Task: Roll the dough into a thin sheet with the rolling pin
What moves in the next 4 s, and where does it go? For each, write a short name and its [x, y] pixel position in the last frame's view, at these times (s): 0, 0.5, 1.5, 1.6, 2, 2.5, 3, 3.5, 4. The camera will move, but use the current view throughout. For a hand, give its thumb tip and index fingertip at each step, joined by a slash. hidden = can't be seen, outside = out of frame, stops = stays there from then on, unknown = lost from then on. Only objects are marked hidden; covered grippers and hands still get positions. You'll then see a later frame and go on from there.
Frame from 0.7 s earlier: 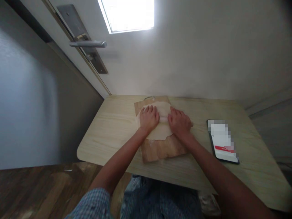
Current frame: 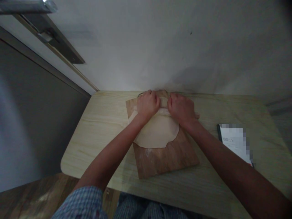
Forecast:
wooden rolling pin: [166, 112] [165, 106] [165, 119] [165, 116] [165, 108] [164, 102] [164, 108] [164, 116] [163, 108]
left hand: [157, 97]/[155, 98] [160, 87]/[158, 91] [154, 113]/[152, 105] [154, 109]/[152, 103] [156, 97]/[153, 97] [157, 85]/[155, 88] [156, 98]/[153, 99] [156, 114]/[150, 103] [155, 98]/[151, 98]
right hand: [170, 99]/[170, 100] [168, 91]/[168, 93] [162, 117]/[162, 109] [162, 113]/[162, 106] [164, 99]/[164, 98] [165, 88]/[165, 90] [162, 100]/[163, 100] [160, 116]/[159, 107] [161, 100]/[161, 99]

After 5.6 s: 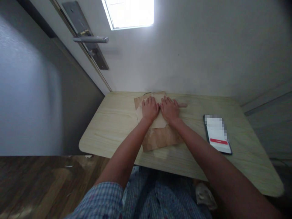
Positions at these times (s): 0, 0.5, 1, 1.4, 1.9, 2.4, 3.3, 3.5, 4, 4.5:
wooden rolling pin: [163, 106] [162, 112] [153, 118] [153, 115] [150, 107] [151, 107] [152, 113] [152, 111] [150, 105] [150, 104]
left hand: [158, 104]/[154, 98] [152, 116]/[153, 114] [150, 117]/[148, 117] [150, 111]/[149, 107] [145, 94]/[145, 95] [146, 96]/[144, 99] [149, 109]/[146, 103] [148, 104]/[145, 100] [145, 93]/[144, 93] [144, 93]/[144, 95]
right hand: [161, 104]/[161, 100] [166, 114]/[163, 110] [152, 117]/[153, 117] [152, 108]/[150, 104] [146, 93]/[145, 94] [148, 96]/[148, 98] [152, 107]/[151, 101] [150, 103]/[150, 99] [147, 93]/[148, 94] [147, 92]/[149, 94]

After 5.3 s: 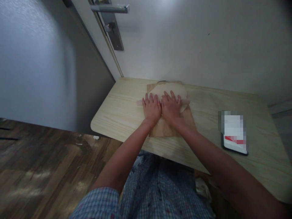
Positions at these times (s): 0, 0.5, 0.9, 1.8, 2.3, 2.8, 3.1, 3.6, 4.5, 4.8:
wooden rolling pin: [163, 102] [163, 98] [162, 93] [161, 91] [162, 96] [162, 97] [163, 94] [163, 89] [163, 88] [163, 91]
left hand: [159, 102]/[156, 96] [158, 92]/[154, 85] [157, 83]/[155, 79] [156, 79]/[155, 83] [157, 91]/[156, 91] [157, 92]/[155, 88] [158, 85]/[157, 86] [158, 77]/[156, 82] [158, 76]/[156, 81] [156, 84]/[155, 87]
right hand: [162, 101]/[160, 99] [162, 92]/[162, 91] [161, 82]/[162, 83] [161, 79]/[161, 82] [161, 91]/[161, 91] [160, 93]/[159, 94] [160, 86]/[161, 88] [161, 77]/[163, 81] [161, 77]/[162, 81] [160, 86]/[162, 86]

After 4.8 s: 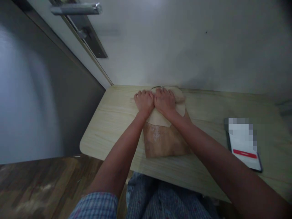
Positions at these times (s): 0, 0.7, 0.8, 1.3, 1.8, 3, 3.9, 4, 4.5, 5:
wooden rolling pin: [158, 99] [156, 107] [157, 105] [157, 99] [157, 93] [156, 97] [156, 110] [156, 112] [189, 115] [194, 117]
flat dough sheet: [162, 106] [163, 109] [163, 109] [163, 108] [161, 107] [162, 106] [164, 112] [164, 113] [163, 114] [165, 111]
left hand: [150, 92]/[149, 95] [154, 110]/[148, 101] [154, 108]/[148, 99] [152, 90]/[150, 93] [151, 82]/[149, 88] [150, 90]/[148, 86] [152, 114]/[148, 107] [151, 118]/[147, 106] [177, 132]/[175, 115] [172, 126]/[171, 116]
right hand: [155, 94]/[156, 93] [156, 111]/[153, 101] [156, 109]/[153, 99] [154, 92]/[154, 92] [153, 83]/[157, 88] [153, 92]/[155, 92] [159, 114]/[154, 108] [164, 116]/[158, 110] [191, 117]/[187, 118] [196, 123]/[191, 119]

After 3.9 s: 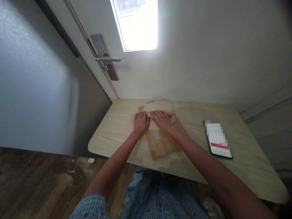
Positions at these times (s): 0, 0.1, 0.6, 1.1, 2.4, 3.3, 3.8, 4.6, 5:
wooden rolling pin: [152, 115] [152, 116] [176, 118] [178, 118] [204, 119] [186, 123] [171, 130] [170, 127] [170, 124]
flat dough sheet: [157, 115] [157, 115] [157, 116] [158, 115] [165, 129] [161, 129] [161, 130] [163, 128] [162, 127]
left hand: [149, 118]/[146, 114] [148, 121]/[145, 113] [169, 131]/[167, 119] [165, 127]/[164, 120] [157, 101]/[154, 102] [175, 143]/[177, 130] [162, 126]/[163, 122] [164, 121]/[164, 114] [165, 114]/[164, 108]
right hand: [154, 118]/[151, 114] [158, 119]/[154, 116] [177, 118]/[175, 120] [180, 121]/[178, 121] [206, 123]/[202, 125] [188, 127]/[186, 126] [173, 134]/[172, 128] [176, 120]/[177, 111] [174, 113]/[177, 105]

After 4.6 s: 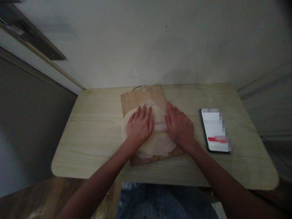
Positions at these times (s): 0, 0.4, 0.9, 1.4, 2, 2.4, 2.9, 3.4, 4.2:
wooden rolling pin: [160, 127] [159, 121] [158, 113] [160, 127] [162, 125] [164, 117] [162, 119] [160, 120] [163, 108]
flat dough sheet: [151, 132] [150, 129] [152, 129] [150, 132] [151, 131] [151, 129] [151, 129] [149, 128] [150, 125]
left hand: [152, 120]/[151, 108] [152, 109]/[150, 100] [149, 94]/[147, 98] [146, 120]/[144, 109] [148, 115]/[147, 103] [152, 99]/[151, 95] [149, 105]/[148, 99] [147, 108]/[147, 98] [161, 82]/[157, 86]
right hand: [166, 116]/[168, 103] [164, 106]/[167, 94] [165, 95]/[169, 89] [173, 123]/[173, 111] [175, 119]/[177, 106] [176, 107]/[176, 98] [170, 116]/[171, 114] [166, 119]/[168, 109] [173, 98]/[173, 102]

